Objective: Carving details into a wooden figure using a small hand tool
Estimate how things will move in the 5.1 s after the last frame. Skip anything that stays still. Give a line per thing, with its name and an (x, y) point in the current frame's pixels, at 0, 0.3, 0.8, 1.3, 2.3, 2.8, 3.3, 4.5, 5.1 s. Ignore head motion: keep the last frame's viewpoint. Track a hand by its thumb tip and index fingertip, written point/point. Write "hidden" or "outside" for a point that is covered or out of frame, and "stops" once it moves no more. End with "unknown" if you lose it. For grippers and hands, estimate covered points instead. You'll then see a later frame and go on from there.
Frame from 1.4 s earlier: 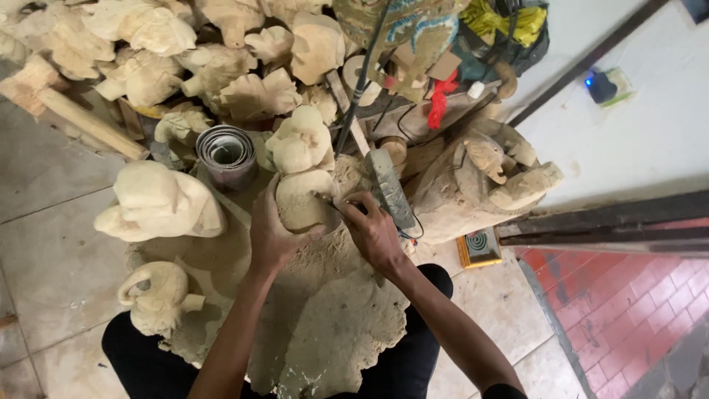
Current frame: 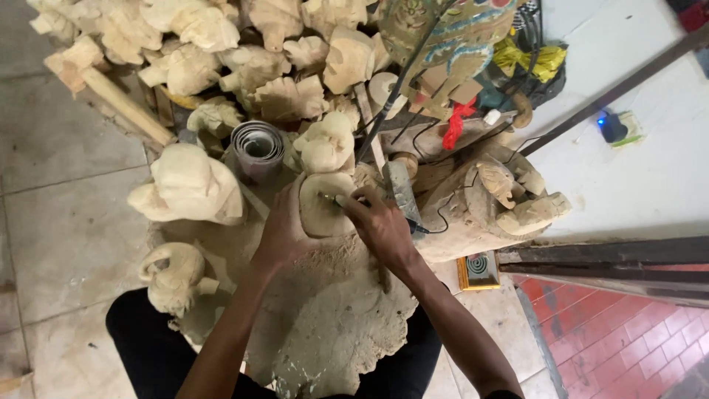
small corded rotary carving tool: (348, 205) (343, 207) (341, 208) (337, 204) (332, 199) (333, 207) (341, 204) (350, 205) (352, 207)
right hand: (344, 210)/(341, 211) (336, 214)/(338, 216) (334, 212)/(338, 214) (328, 208)/(328, 208) (328, 204)/(324, 200) (329, 213)/(323, 210) (333, 214)/(334, 209) (349, 211)/(345, 203) (351, 211)/(348, 210)

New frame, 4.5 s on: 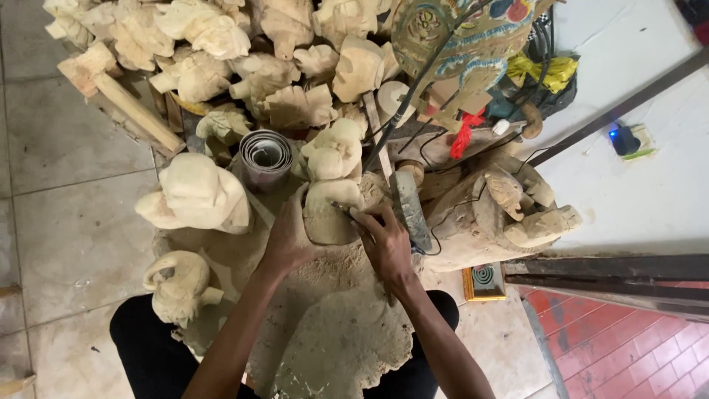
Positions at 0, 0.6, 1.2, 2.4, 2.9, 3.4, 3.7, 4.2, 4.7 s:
small corded rotary carving tool: (356, 216) (358, 218) (355, 217) (353, 211) (340, 215) (335, 216) (337, 218) (352, 227) (360, 223)
right hand: (355, 222)/(351, 214) (357, 222)/(354, 220) (355, 222)/(347, 218) (347, 216)/(348, 216) (336, 217)/(338, 221) (331, 220)/(332, 220) (336, 223)/(335, 222) (344, 230)/(345, 226) (355, 228)/(356, 214)

